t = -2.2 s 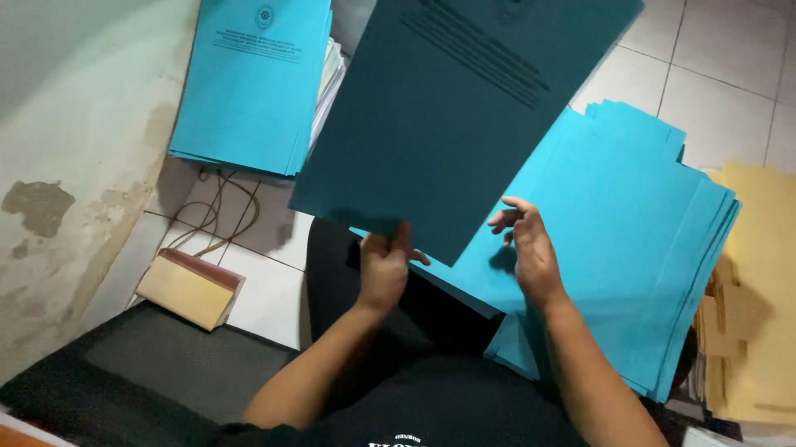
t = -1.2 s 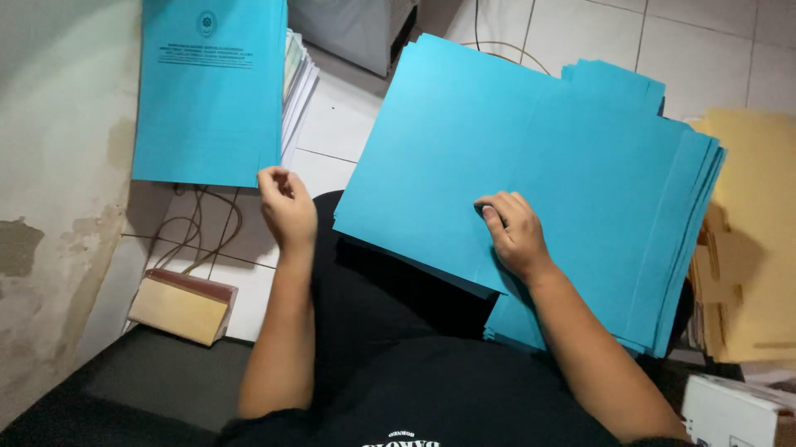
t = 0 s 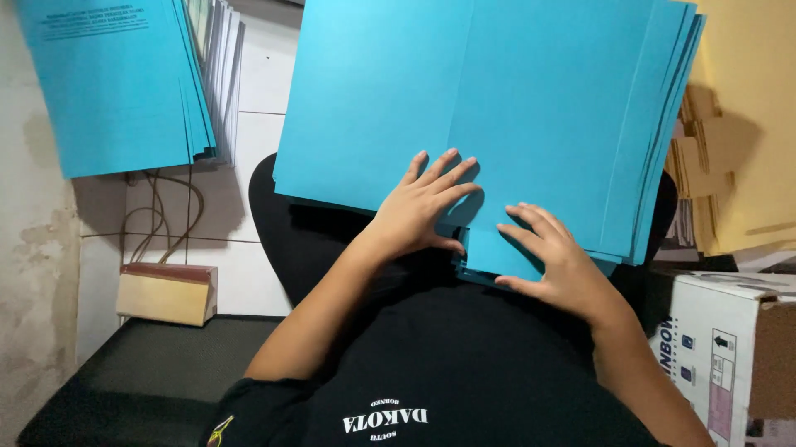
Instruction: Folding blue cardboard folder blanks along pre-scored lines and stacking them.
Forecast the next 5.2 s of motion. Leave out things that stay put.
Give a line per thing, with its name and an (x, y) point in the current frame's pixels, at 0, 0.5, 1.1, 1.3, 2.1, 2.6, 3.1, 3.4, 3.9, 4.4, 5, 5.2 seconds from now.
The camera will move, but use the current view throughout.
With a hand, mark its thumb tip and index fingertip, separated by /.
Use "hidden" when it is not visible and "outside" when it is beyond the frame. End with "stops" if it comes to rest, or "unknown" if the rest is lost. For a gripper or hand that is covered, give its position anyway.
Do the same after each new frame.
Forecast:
blue cardboard folder: (466, 106) (470, 103) (475, 109) (475, 107) (472, 106) (445, 101) (386, 117) (368, 117) (358, 120) stops
left hand: (457, 255)/(474, 186) (463, 264)/(477, 189) (478, 230)/(489, 190) (479, 230)/(489, 192) (488, 236)/(483, 201) (473, 215)/(491, 192) (426, 224)/(456, 194) (452, 225)/(481, 195) (448, 230)/(483, 200) stops
right hand: (498, 283)/(497, 227) (542, 222)/(540, 216) (497, 228)/(513, 183) (515, 223)/(545, 180) (493, 219)/(524, 167) (515, 231)/(488, 206) (533, 222)/(566, 168) (502, 230)/(502, 183) (488, 184)/(500, 137) (491, 166)/(510, 120) (482, 167)/(503, 118) (494, 90)/(518, 43)

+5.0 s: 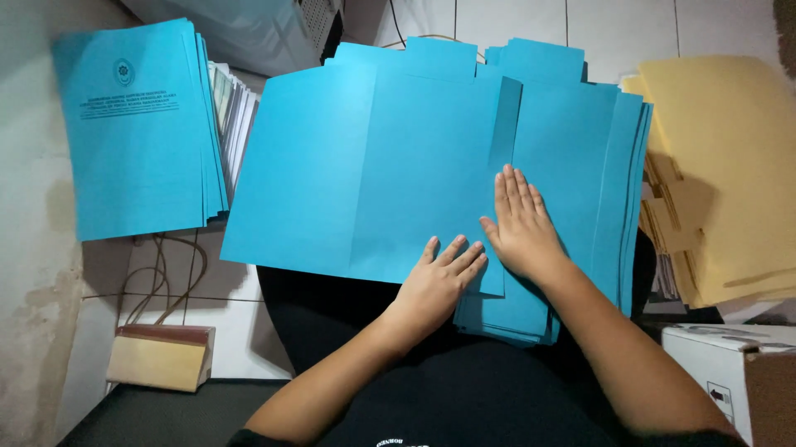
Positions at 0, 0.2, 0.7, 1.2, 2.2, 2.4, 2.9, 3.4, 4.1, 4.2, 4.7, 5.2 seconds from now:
blue cardboard folder: (371, 174) (373, 174) (370, 179) (372, 174) (369, 176) (371, 173) (486, 215) (466, 184) (456, 185) (458, 187) stops
left hand: (456, 280)/(488, 253) (455, 281)/(489, 253) (456, 284)/(487, 253) (459, 282)/(491, 254) (458, 280)/(488, 250) (457, 280)/(488, 251) (441, 370)/(500, 376) (357, 157)/(347, 138) (432, 168)/(412, 128) (433, 166)/(407, 128) (438, 165)/(403, 127) (495, 191)/(472, 164)
right hand: (484, 220)/(501, 178) (491, 153)/(509, 116) (485, 209)/(499, 168) (500, 139)/(518, 102) (496, 163)/(511, 125) (492, 249)/(501, 207) (631, 214)/(613, 210) (554, 178)/(580, 153) (471, 167)/(485, 124) (508, 153)/(530, 113) (514, 152)/(543, 114) (444, 168)/(452, 120)

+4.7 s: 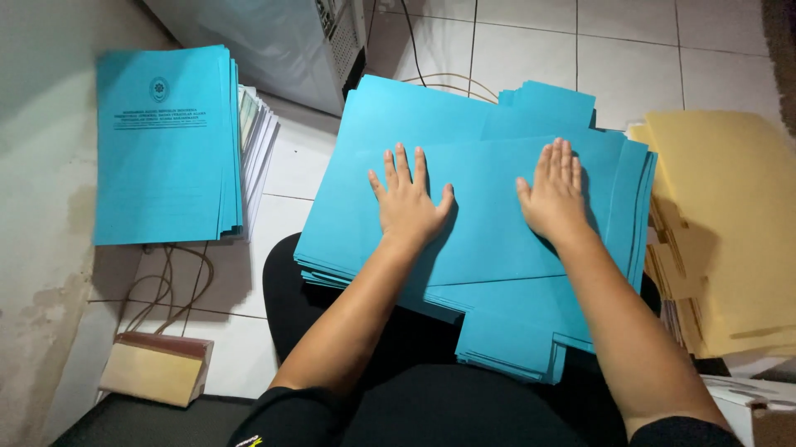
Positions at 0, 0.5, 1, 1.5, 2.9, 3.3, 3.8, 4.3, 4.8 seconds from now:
left hand: (449, 188)/(418, 152) (506, 209)/(485, 184) (636, 394)/(630, 363) (583, 322)/(598, 306) (414, 188)/(406, 153) (425, 186)/(399, 151) (425, 189)/(424, 159) (396, 203)/(373, 172) (412, 188)/(393, 157)
right hand: (520, 182)/(548, 148) (455, 192)/(464, 149) (460, 187)/(469, 148) (458, 195)/(465, 155) (487, 176)/(510, 140) (550, 231)/(562, 196) (434, 180)/(453, 141) (536, 190)/(569, 159) (465, 177)/(484, 139)

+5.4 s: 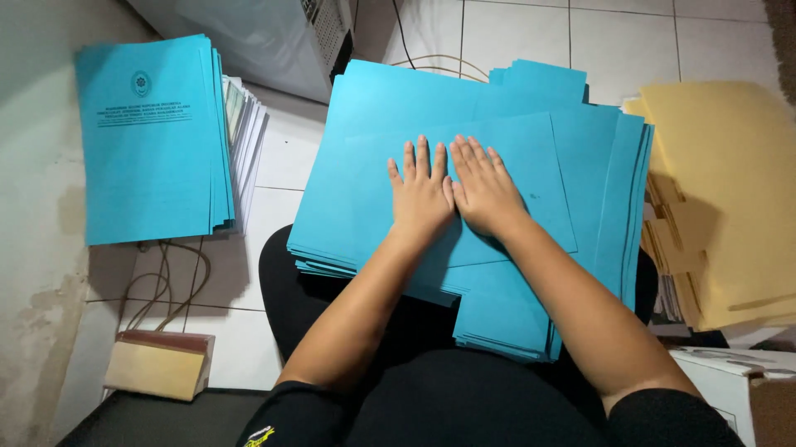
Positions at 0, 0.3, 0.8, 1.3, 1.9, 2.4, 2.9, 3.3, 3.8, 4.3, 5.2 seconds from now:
blue cardboard folder: (466, 192) (457, 187) (449, 188) (444, 193) (466, 189) (462, 191) (460, 186) (454, 192) (456, 187) stops
left hand: (448, 181)/(439, 146) (401, 151)/(383, 120) (375, 190)/(340, 167) (473, 123)/(451, 90) (402, 157)/(385, 128) (390, 153)/(369, 127) (405, 115)/(373, 94) (522, 148)/(520, 112) (402, 181)/(390, 147) (415, 185)/(395, 149) (386, 165)/(376, 136)
right hand: (455, 187)/(453, 146) (489, 136)/(504, 101) (509, 206)/(537, 168) (511, 208)/(540, 170) (453, 225)/(468, 177) (462, 126)/(483, 90) (511, 222)/(536, 182) (513, 226)/(536, 183) (514, 222)/(541, 182) (510, 197)/(539, 153) (533, 199)/(555, 169)

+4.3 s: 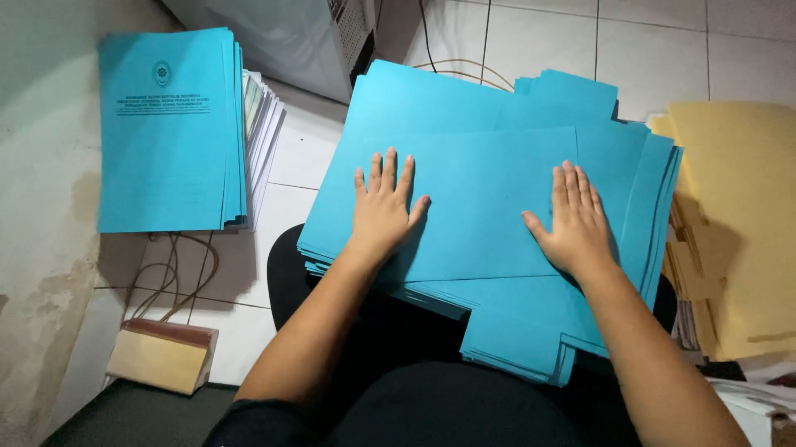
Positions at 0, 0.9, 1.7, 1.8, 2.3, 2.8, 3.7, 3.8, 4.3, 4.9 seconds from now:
blue cardboard folder: (473, 205) (473, 203) (535, 228) (588, 250) (474, 144) (247, 126) (180, 136) (178, 136) (187, 120) (187, 120)
left hand: (427, 198)/(410, 160) (400, 176)/(392, 145) (372, 301)/(394, 269) (388, 307)/(409, 282) (384, 284)/(390, 290) (249, 228)/(251, 257) (202, 196)/(187, 222) (201, 197)/(192, 225) (283, 234)/(235, 218) outside
right hand: (525, 217)/(557, 174) (549, 220)/(573, 191) (642, 230)/(616, 196) (606, 226)/(590, 192) (522, 200)/(522, 207) (474, 216)/(464, 205) (464, 231)/(451, 226) (463, 230)/(449, 225) (464, 229)/(452, 223) (503, 345)/(508, 293)

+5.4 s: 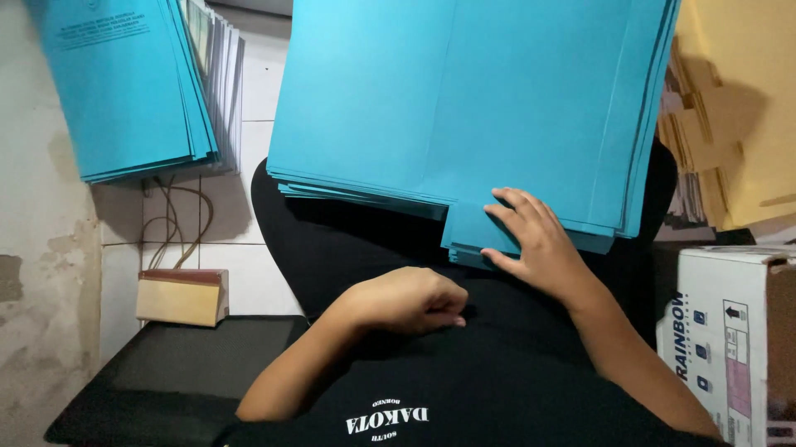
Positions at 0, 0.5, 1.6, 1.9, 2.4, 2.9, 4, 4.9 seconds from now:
blue cardboard folder: (454, 93) (453, 93) (448, 104) (445, 102) (435, 103) (390, 99) (379, 110) (373, 106)
left hand: (453, 325)/(444, 321) (460, 213)/(463, 192) (460, 200)/(470, 169) (472, 222)/(468, 179) (443, 216)/(445, 200) (408, 209)/(442, 178) (442, 226)/(478, 196) (436, 229)/(477, 203)
right hand: (488, 252)/(486, 208) (510, 203)/(520, 217) (465, 194)/(474, 146) (504, 206)/(519, 156) (499, 225)/(480, 190) (593, 177)/(557, 156) (496, 213)/(492, 171) (498, 130)/(523, 86)

